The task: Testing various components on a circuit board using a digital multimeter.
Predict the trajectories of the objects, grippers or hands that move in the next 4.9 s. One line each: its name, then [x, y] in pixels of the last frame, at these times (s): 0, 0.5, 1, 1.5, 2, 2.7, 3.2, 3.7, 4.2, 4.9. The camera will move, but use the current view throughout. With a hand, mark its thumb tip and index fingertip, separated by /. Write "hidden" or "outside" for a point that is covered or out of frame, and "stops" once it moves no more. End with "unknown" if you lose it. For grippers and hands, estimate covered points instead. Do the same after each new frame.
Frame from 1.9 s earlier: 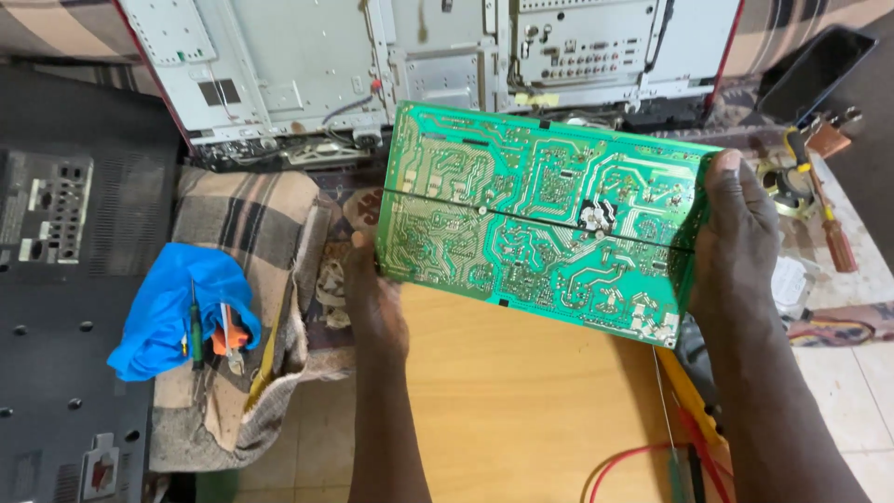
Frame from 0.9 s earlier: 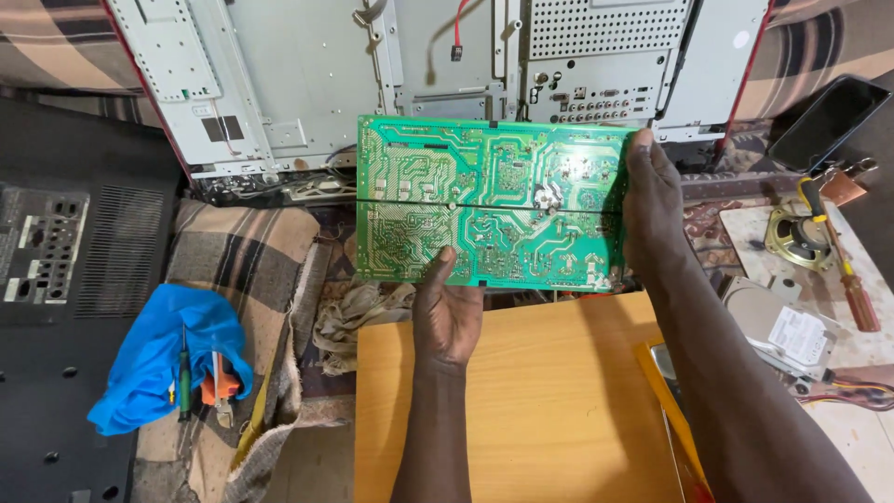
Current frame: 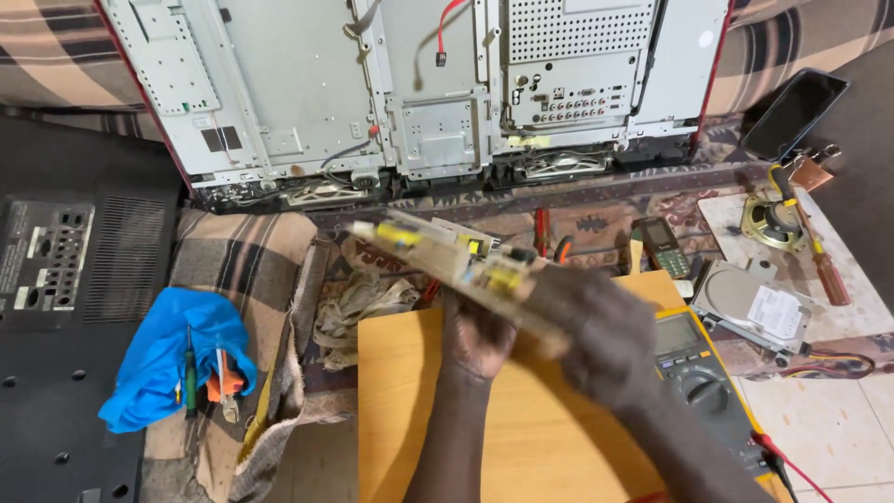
power supply circuit board: [461, 272] [459, 282] [518, 320] [505, 368] [504, 404] [504, 416] [524, 446] [535, 450] stops
left hand: [453, 267]/[485, 249] [457, 281]/[477, 267] [455, 284]/[466, 274] [434, 329]/[436, 328] [452, 378]/[432, 372] [445, 393]/[425, 384] [456, 421]/[447, 425] [467, 434]/[447, 432] [470, 426]/[438, 409] [472, 432]/[447, 406]
right hand: [536, 346]/[522, 296] [542, 341]/[551, 302] [568, 329]/[591, 306] [544, 374]/[574, 336] [549, 416]/[567, 381] [584, 459]/[586, 431] [605, 461]/[596, 438] [612, 456]/[603, 433] [620, 450]/[614, 428] [641, 441]/[624, 424]

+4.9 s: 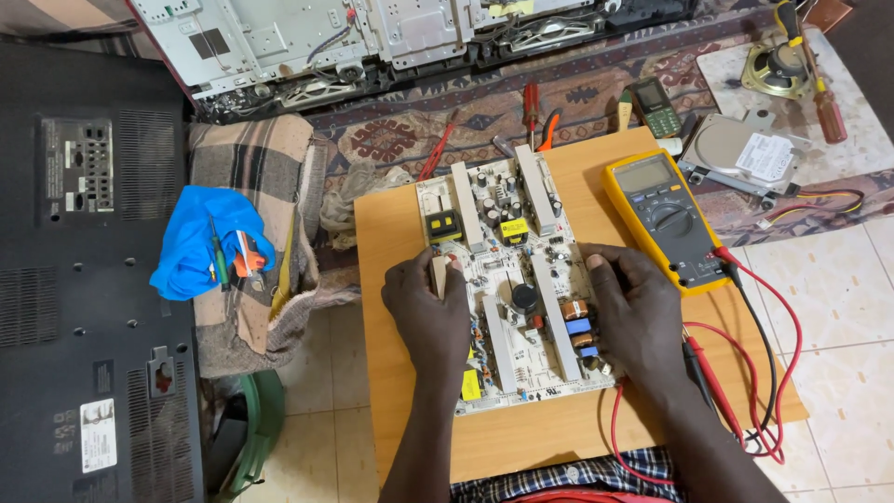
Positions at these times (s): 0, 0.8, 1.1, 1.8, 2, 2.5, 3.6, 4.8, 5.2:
power supply circuit board: [511, 277] [502, 263] [503, 261] [502, 257] [502, 255] [502, 250] stops
left hand: [452, 270]/[430, 253] [440, 261]/[422, 243] [443, 262]/[420, 249] [447, 261]/[421, 240] [446, 257]/[421, 237] [463, 253]/[436, 213] [544, 238]/[549, 221] stops
right hand: [598, 258]/[586, 249] [600, 250]/[584, 253] [594, 252]/[577, 259] [634, 243]/[603, 249] [587, 276]/[589, 261] [536, 306]/[536, 271] [673, 226]/[662, 206] [662, 217]/[677, 217] [664, 211]/[683, 221]

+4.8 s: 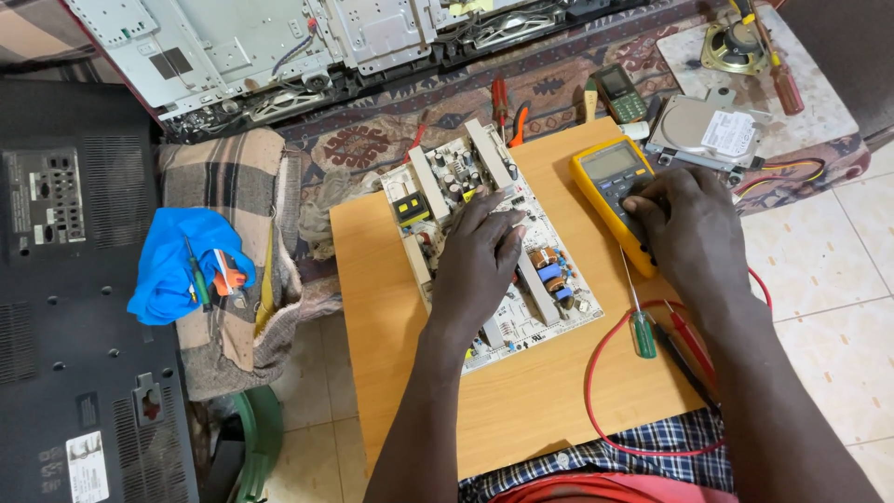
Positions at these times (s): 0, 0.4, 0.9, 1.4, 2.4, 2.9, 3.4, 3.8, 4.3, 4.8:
red multimeter probe: [693, 347] [693, 347] [693, 347] [693, 347] [693, 347] [693, 347] [693, 347] [670, 313] [616, 290] [531, 214]
black multimeter probe: [680, 363] [680, 363] [680, 363] [680, 363] [680, 363] [680, 363] [680, 363] [667, 325] [614, 302] [507, 246]
left hand: [518, 230]/[523, 213] [517, 230]/[522, 213] [522, 226]/[522, 215] [522, 227]/[522, 215] [517, 230]/[520, 214] [518, 232]/[520, 213] [517, 232]/[520, 214] [516, 232]/[521, 214] [517, 232]/[520, 215] [521, 252]/[531, 213]
right hand: [633, 200]/[647, 199] [634, 193]/[654, 201] [640, 192]/[658, 204] [641, 190]/[652, 195] [635, 198]/[650, 205] [659, 196]/[661, 194] [671, 305]/[691, 292] [666, 342]/[685, 289] [615, 301]/[609, 279] [535, 213]/[543, 201]

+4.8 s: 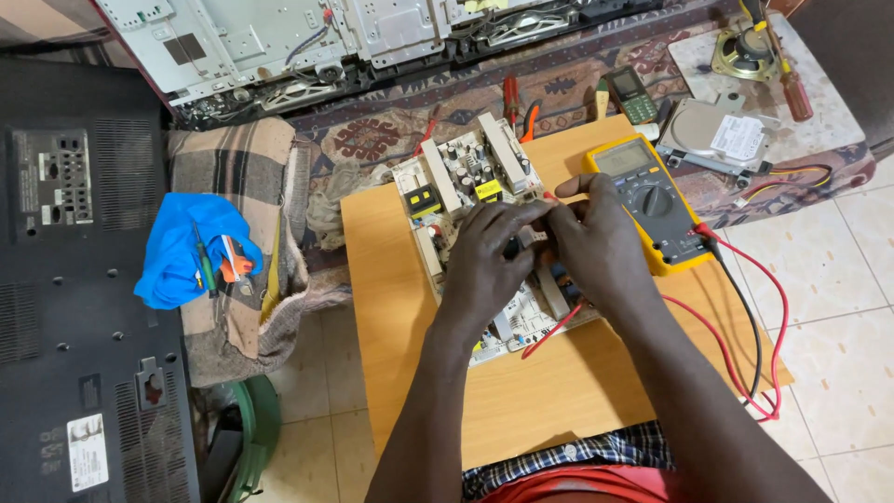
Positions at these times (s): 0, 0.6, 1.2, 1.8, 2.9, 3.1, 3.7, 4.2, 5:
red multimeter probe: [556, 201] [608, 192] [626, 248] [642, 253] [649, 270] [650, 271] [636, 296] stops
black multimeter probe: [528, 235] [488, 215] [516, 220] [526, 239] [540, 250] [548, 249] [548, 271] [567, 270] [578, 292]
left hand: [535, 245]/[546, 207] [503, 211]/[503, 197] [531, 216]/[540, 208] [547, 240]/[554, 237] [561, 246]/[570, 242] [574, 255]/[578, 246] [574, 265]/[568, 266] [579, 278]/[574, 270] [582, 272]/[575, 271]
right hand: [551, 207]/[559, 195] [615, 205]/[602, 169] [631, 237]/[623, 226] [633, 247]/[630, 240] [641, 266]/[632, 260] [641, 268]/[631, 264] [618, 296]/[611, 288] stops

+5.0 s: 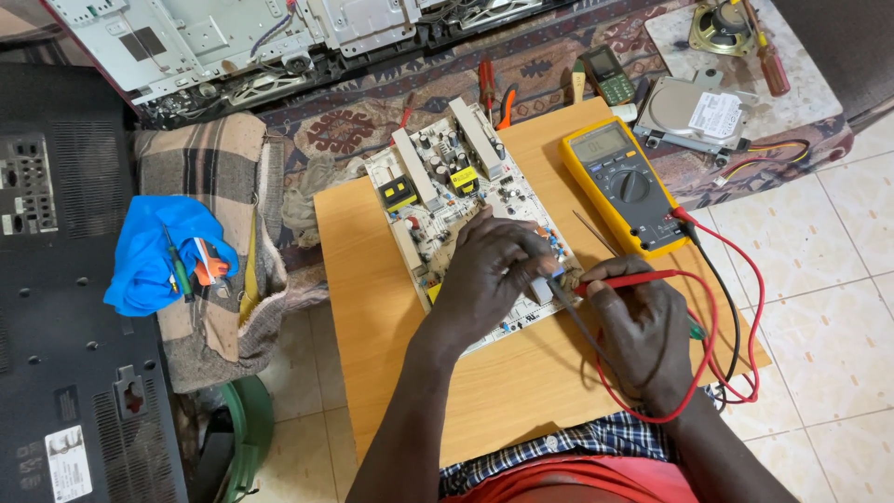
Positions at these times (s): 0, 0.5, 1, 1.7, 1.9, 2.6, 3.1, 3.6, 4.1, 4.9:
red multimeter probe: [612, 282] [617, 275] [617, 273] [614, 271] [614, 270] [612, 268] [615, 268] [612, 267] stops
black multimeter probe: [550, 282] [458, 240] [451, 232] [446, 235] [447, 245] [431, 238] [446, 263] [456, 247] [453, 223] [444, 193]
left hand: [557, 261]/[552, 259] [474, 214]/[489, 197] [457, 216]/[480, 201] [418, 223]/[453, 237] [417, 224]/[452, 244] [446, 209]/[443, 222] [475, 230]/[462, 232] [474, 242]/[467, 245] [469, 225]/[463, 233] [466, 201]/[454, 209]
right hand: [591, 286]/[586, 278] [604, 274]/[595, 265] [605, 270]/[596, 263] [606, 268]/[598, 262] [609, 264]/[600, 260] [604, 266]/[593, 261] [604, 263]/[594, 259] [602, 264]/[592, 260] [602, 262]/[595, 257] [595, 256]/[597, 250]

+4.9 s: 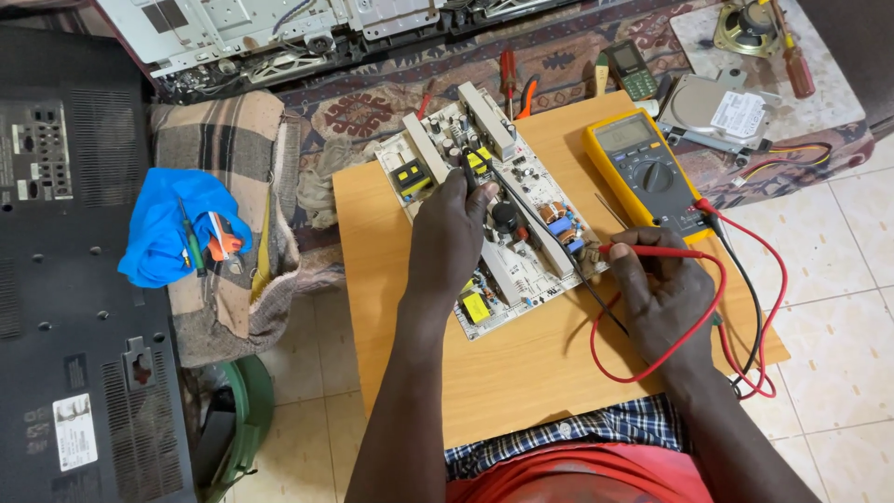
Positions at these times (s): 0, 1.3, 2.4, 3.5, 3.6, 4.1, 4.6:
red multimeter probe: [633, 250] [532, 270] [532, 268] [584, 233] stops
black multimeter probe: [468, 175] [471, 177] [470, 178] [455, 204] [454, 205] [450, 205] [452, 212]
left hand: [491, 183]/[476, 193] [488, 187]/[485, 195] [490, 188]/[482, 202] [479, 192]/[482, 195] stops
right hand: [619, 243]/[620, 237] [526, 275]/[519, 257] [522, 265]/[515, 249] [575, 241]/[573, 220] stops

